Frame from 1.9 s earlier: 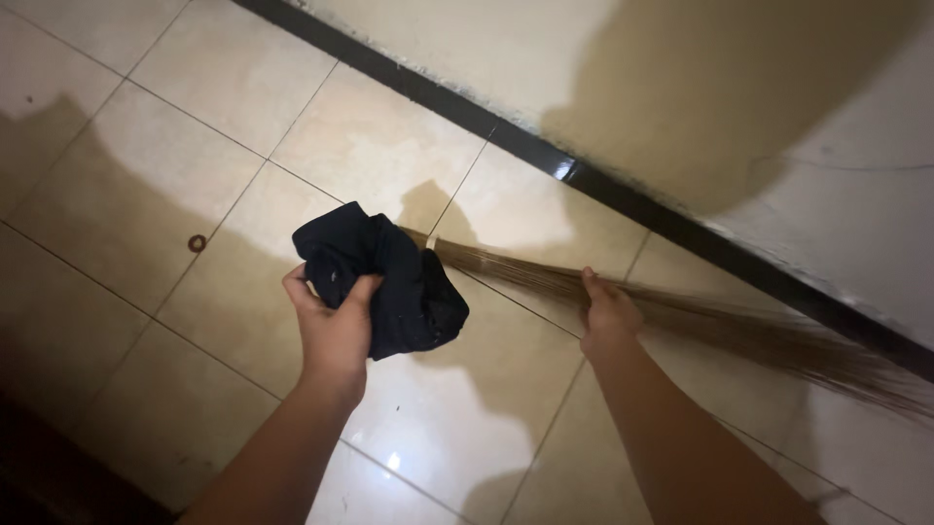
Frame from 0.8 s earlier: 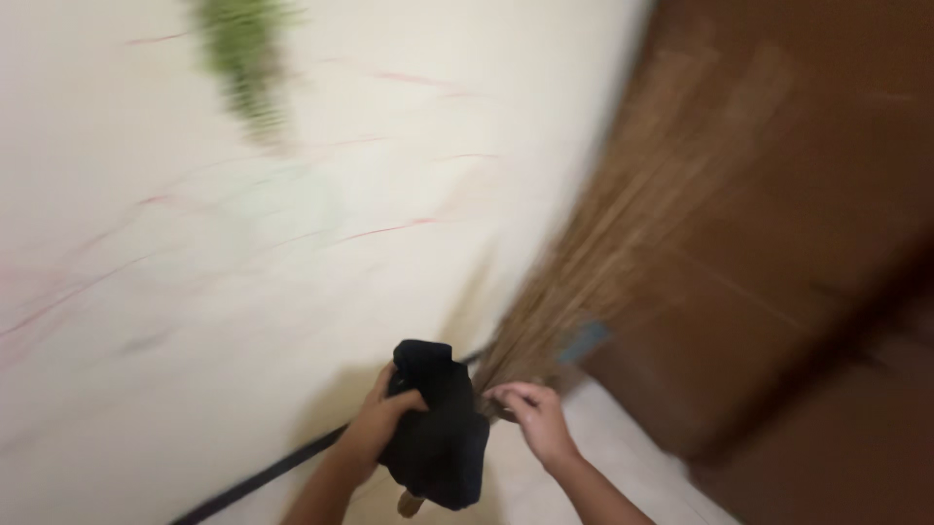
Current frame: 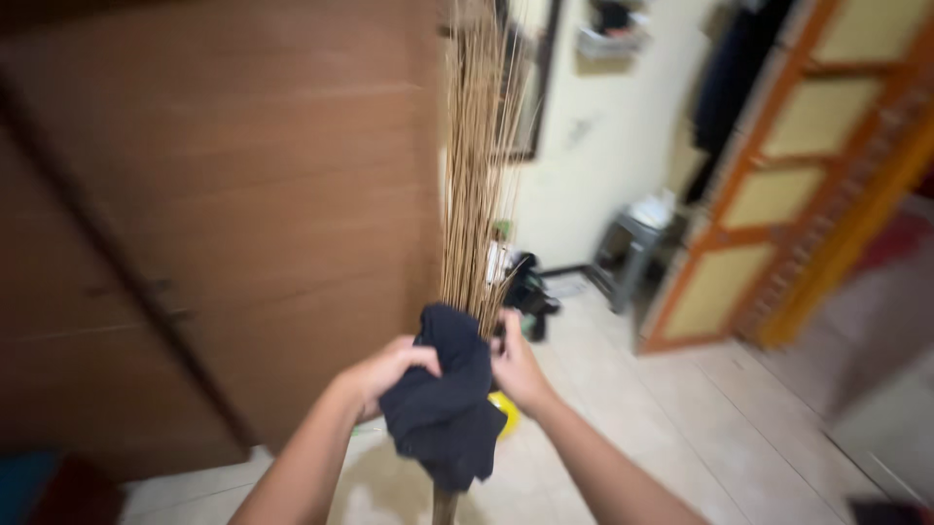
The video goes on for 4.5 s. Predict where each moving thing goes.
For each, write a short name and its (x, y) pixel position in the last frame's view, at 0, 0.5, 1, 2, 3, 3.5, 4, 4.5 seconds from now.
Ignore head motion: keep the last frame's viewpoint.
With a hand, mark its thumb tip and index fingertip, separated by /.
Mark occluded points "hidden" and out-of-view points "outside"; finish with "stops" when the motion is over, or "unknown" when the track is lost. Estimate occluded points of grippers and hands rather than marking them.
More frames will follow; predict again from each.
dark navy cloth: (445, 397) (584, 241) (571, 196) (585, 169) (602, 157) (645, 165) (676, 144) (676, 144)
brown stick broom: (473, 248) (617, 219) (658, 200) (639, 173) (609, 166) (618, 160) (618, 160) hidden
left hand: (434, 369)/(451, 362) (571, 242)/(579, 237) (560, 206)/(557, 208) (573, 198)/(564, 200) (591, 188)/(577, 195) (632, 164)/(620, 175) (640, 186)/(636, 190) (704, 221)/(715, 223)
right hand: (480, 348)/(490, 320) (609, 252)/(610, 251) (646, 214)/(648, 224) (626, 182)/(626, 190) (601, 165)/(597, 186) (649, 188)/(662, 187) (655, 188)/(666, 188) (731, 173)/(732, 181)

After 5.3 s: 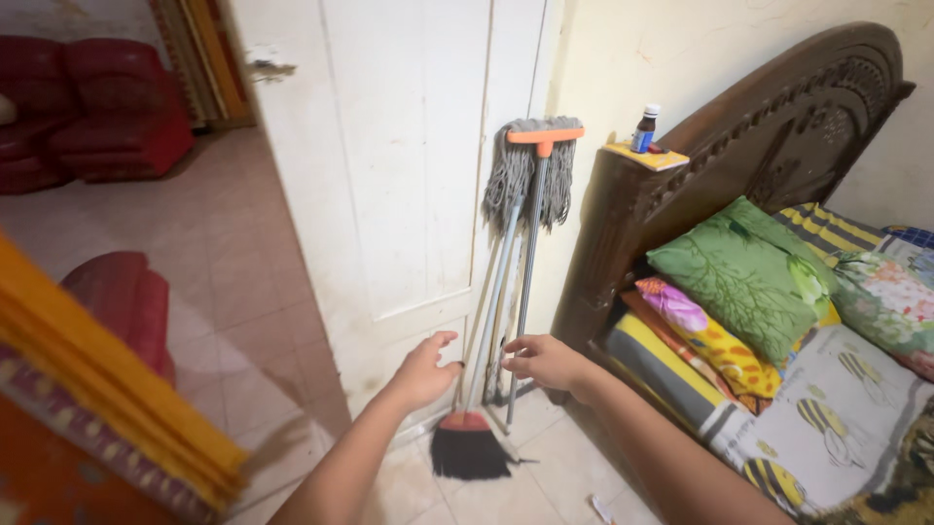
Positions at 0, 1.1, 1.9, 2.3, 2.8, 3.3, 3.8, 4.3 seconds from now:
gray-handled broom with red and black head: (482, 328) (496, 311) outside outside hidden hidden hidden hidden
left hand: (460, 364)/(454, 333) (484, 283)/(496, 255) outside unknown
right hand: (504, 365)/(504, 354) (491, 261)/(508, 266) outside unknown

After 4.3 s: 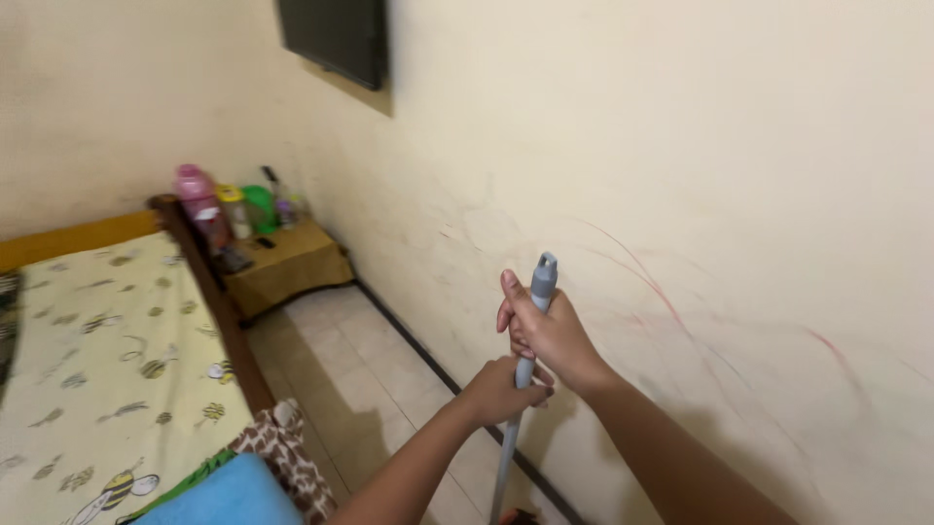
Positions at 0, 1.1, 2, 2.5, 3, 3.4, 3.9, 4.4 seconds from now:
gray-handled broom with red and black head: (515, 416) (297, 169) (273, 155) (310, 135) (298, 135) (320, 135) (322, 110) (346, 163)
left hand: (547, 391)/(547, 388) (324, 173)/(325, 178) (299, 179)/(300, 182) (333, 147)/(335, 151) (322, 156)/(329, 155) (341, 156)/(341, 165) (340, 132)/(343, 136) (366, 191)/(368, 194)
right hand: (508, 272)/(508, 326) (287, 63)/(285, 91) (279, 118)/(283, 130) (307, 95)/(306, 103) (307, 112)/(299, 118) (317, 104)/(316, 108) (314, 79)/(313, 82) (344, 127)/(339, 134)

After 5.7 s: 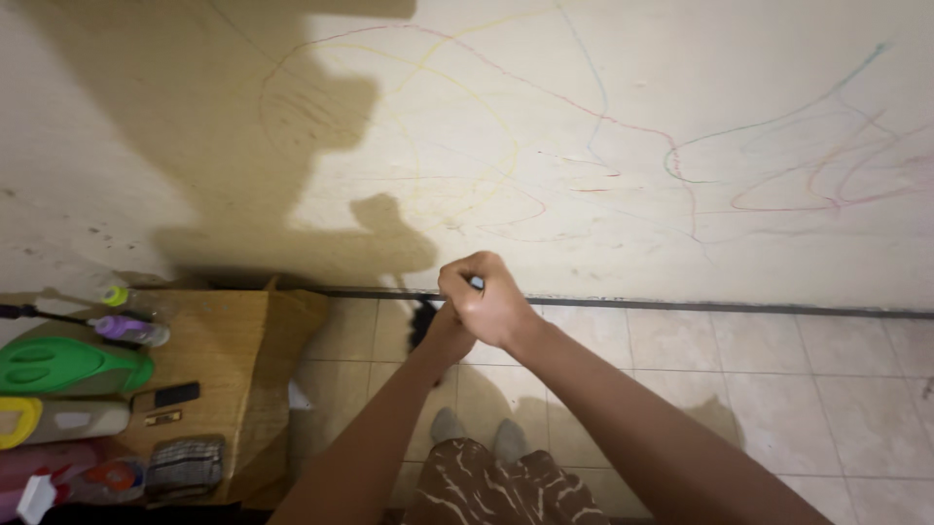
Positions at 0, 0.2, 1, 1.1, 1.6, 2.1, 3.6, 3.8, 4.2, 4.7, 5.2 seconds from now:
gray-handled broom with red and black head: (450, 324) (492, 331) (393, 306) (408, 310) (493, 306) (309, 301) (533, 313) (568, 329) (758, 365) (700, 334) (711, 392)
left hand: (487, 314)/(488, 312) (528, 314)/(529, 303) (421, 297)/(420, 294) (442, 300)/(446, 297) (522, 313)/(523, 290) (339, 300)/(335, 292) (556, 307)/(552, 295) (600, 321)/(599, 313) (791, 364)/(786, 354) (722, 345)/(713, 359) (724, 423)/(725, 421)
right hand: (449, 281)/(465, 301) (455, 280)/(459, 299) (396, 291)/(411, 308) (428, 279)/(436, 299) (425, 273)/(437, 295) (289, 265)/(312, 294) (587, 238)/(596, 285) (656, 252)/(646, 301) (802, 271)/(809, 327) (864, 267)/(855, 311) (806, 322)/(799, 373)

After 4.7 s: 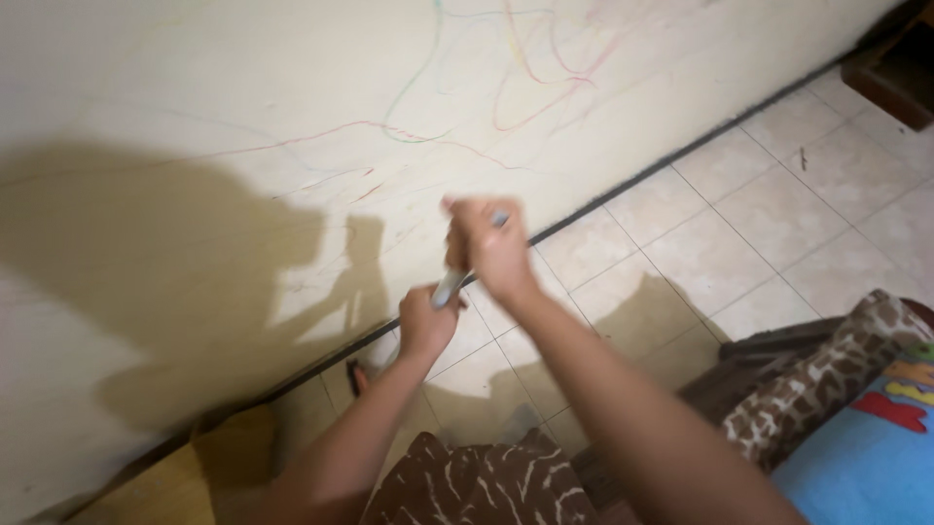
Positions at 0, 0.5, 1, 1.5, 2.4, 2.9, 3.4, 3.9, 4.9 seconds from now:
gray-handled broom with red and black head: (420, 318) (475, 339) (492, 296) (520, 289) (517, 272) (534, 276) (524, 475) outside outside
left hand: (458, 289)/(463, 303) (514, 330)/(515, 324) (519, 286)/(531, 296) (543, 291)/(542, 294) (553, 301)/(555, 310) (556, 329)/(554, 329) outside outside outside
right hand: (446, 198)/(468, 238) (460, 259)/(486, 304) (544, 192)/(576, 249) (544, 229)/(560, 272) (595, 204)/(586, 244) (541, 235)/(524, 275) outside unknown

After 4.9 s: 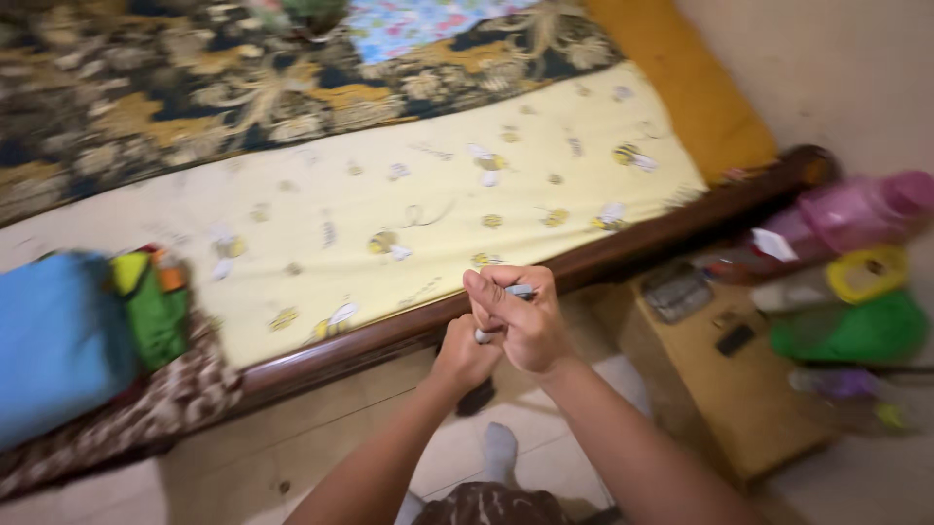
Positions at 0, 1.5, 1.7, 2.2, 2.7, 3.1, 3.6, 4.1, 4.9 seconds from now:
gray-handled broom with red and black head: (479, 343) outside outside outside outside outside outside outside outside
left hand: (498, 335)/(501, 336) (57, 423)/(61, 388) (47, 424)/(54, 411) (9, 505)/outside outside outside outside outside outside
right hand: (475, 274)/(497, 321) outside outside outside outside outside outside outside outside

